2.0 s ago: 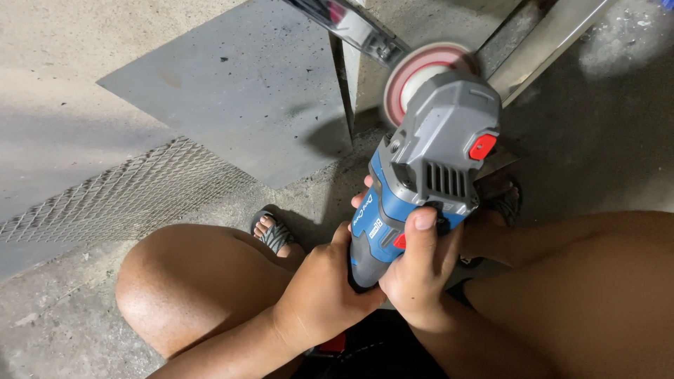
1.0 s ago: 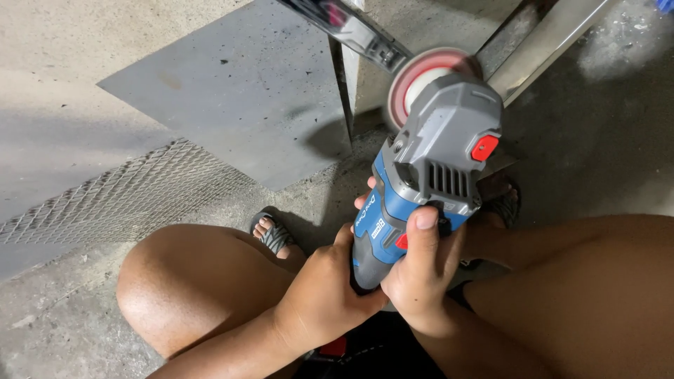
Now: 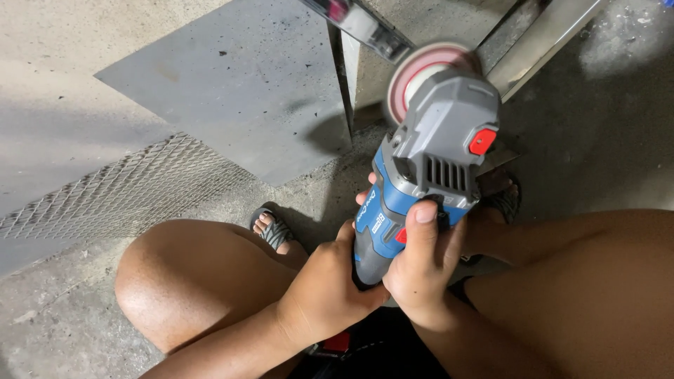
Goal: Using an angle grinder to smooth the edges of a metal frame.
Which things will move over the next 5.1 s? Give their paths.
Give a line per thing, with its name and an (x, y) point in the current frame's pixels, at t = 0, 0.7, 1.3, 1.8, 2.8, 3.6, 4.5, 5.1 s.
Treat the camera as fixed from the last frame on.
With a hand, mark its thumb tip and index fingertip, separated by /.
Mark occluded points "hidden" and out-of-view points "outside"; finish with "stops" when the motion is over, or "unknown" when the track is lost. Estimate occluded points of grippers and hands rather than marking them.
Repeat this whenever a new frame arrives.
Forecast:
blue and gray angle grinder: (425, 161) (438, 165) (434, 162) (440, 166) (430, 157) stops
right hand: (421, 209)/(422, 158) (430, 213)/(476, 167) (433, 212)/(470, 162) (444, 211)/(479, 159) (434, 213)/(475, 152) (439, 215)/(470, 159) (438, 214)/(477, 156) (430, 211)/(467, 161)

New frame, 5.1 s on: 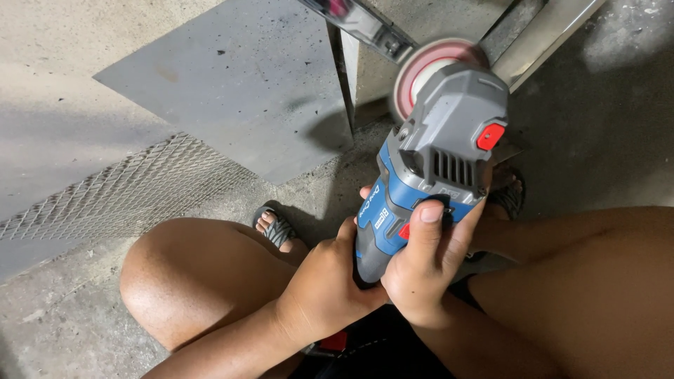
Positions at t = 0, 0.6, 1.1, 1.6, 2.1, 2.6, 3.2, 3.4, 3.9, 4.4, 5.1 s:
blue and gray angle grinder: (432, 157) (429, 156) (433, 157) (427, 156) (431, 160) (435, 161) (428, 154) (430, 152) (443, 158) (445, 160) (441, 156)
right hand: (428, 208)/(466, 157) (437, 209)/(461, 152) (436, 207)/(456, 155) (430, 212)/(461, 154) (427, 207)/(466, 154) (426, 204)/(458, 159) (426, 206)/(462, 150) (430, 205)/(462, 148) (445, 202)/(469, 154) stops

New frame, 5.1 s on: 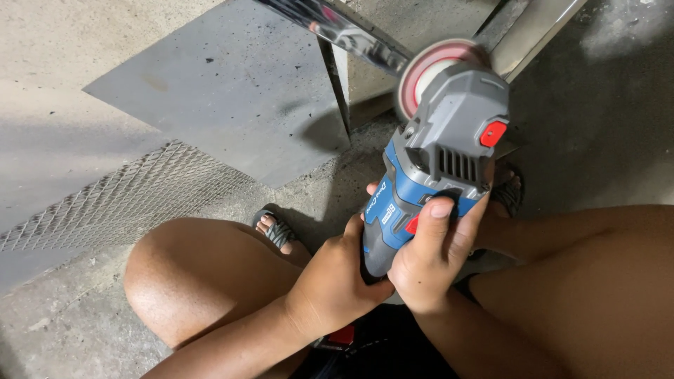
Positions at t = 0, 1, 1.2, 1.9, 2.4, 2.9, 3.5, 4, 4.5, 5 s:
left hand: (387, 285)/(369, 222) (389, 283)/(372, 217) (386, 282)/(372, 216) (388, 281)/(374, 216) (383, 283)/(378, 225) (389, 281)/(383, 233) (392, 278)/(374, 221) (391, 278)/(375, 221) (391, 279)/(373, 222) (391, 277)/(369, 218)
right hand: (439, 203)/(469, 152) (437, 201)/(470, 152) (433, 199)/(460, 156) (434, 199)/(445, 155) (454, 204)/(420, 156) (452, 197)/(409, 161) (446, 199)/(406, 159) (457, 200)/(405, 159) stops

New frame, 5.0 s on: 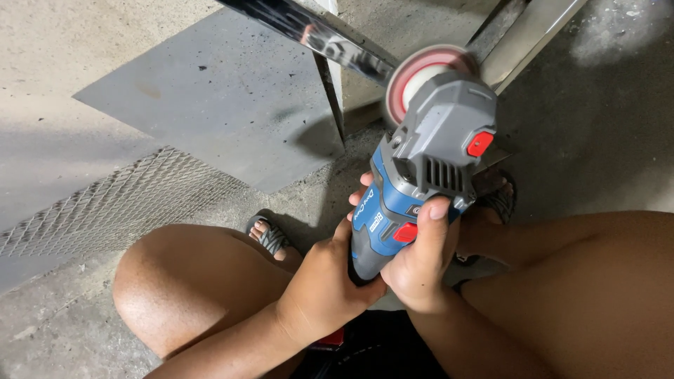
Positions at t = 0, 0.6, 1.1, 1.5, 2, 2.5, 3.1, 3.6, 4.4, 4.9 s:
right hand: (443, 206)/(395, 163) (442, 203)/(408, 161) (452, 204)/(401, 163) (443, 203)/(407, 160) (454, 200)/(404, 160) (445, 200)/(401, 157) (448, 202)/(399, 158) (448, 200)/(402, 157) stops

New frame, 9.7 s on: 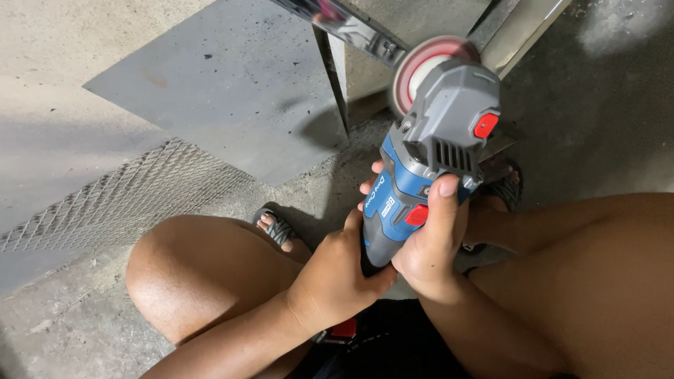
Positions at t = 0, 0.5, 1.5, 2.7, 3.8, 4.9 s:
right hand: (455, 183)/(404, 150) (454, 185)/(404, 150) (443, 188)/(402, 145) (440, 193)/(405, 149) (447, 192)/(406, 149) (446, 189)/(418, 145)

